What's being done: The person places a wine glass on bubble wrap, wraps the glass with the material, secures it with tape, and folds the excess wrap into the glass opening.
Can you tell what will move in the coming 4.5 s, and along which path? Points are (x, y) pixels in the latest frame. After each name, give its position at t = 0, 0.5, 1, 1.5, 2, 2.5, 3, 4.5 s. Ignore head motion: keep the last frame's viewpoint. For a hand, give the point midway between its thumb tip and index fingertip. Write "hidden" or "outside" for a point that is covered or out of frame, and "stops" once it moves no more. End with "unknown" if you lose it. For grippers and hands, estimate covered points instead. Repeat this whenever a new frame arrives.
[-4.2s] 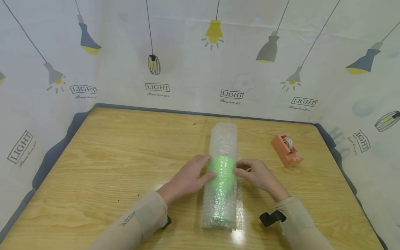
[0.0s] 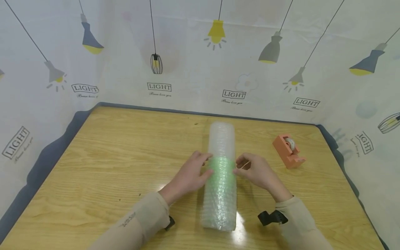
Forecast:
green wine glass in bubble wrap: (221, 176) (224, 177) (226, 177) (229, 177) (231, 177) (232, 178) (229, 177) (232, 178)
left hand: (213, 160) (218, 160) (221, 161) (220, 163) (222, 165) (224, 164) stops
right hand: (234, 166) (232, 166) (233, 167) (236, 167) (241, 167) (238, 164) (235, 164) (242, 166)

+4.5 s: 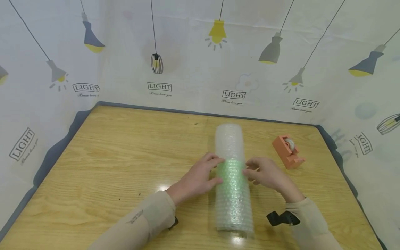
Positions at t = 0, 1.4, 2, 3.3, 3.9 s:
green wine glass in bubble wrap: (232, 178) (226, 178) (219, 179) (225, 179) (219, 179)
right hand: (242, 166) (230, 168) (224, 167) (232, 166) (224, 168)

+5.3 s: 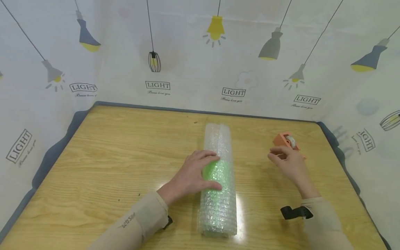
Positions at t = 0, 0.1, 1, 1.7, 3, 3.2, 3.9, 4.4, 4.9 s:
right hand: (266, 151) (275, 148) (290, 155) (287, 156) (287, 155) (287, 152) (290, 151) (294, 152) (295, 157)

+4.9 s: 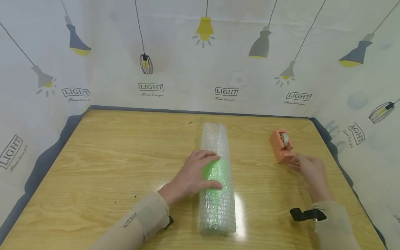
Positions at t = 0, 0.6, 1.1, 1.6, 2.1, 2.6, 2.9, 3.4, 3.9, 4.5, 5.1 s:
strip of clear tape: (292, 154) (291, 158) (290, 159) (292, 159) (293, 161) (289, 164) (280, 167) (264, 166) (251, 165) (240, 164) (227, 166)
right hand: (289, 154) (288, 161) (286, 161) (288, 161) (290, 163) (284, 167) (275, 169) (260, 169) (248, 167) (239, 166) (228, 169)

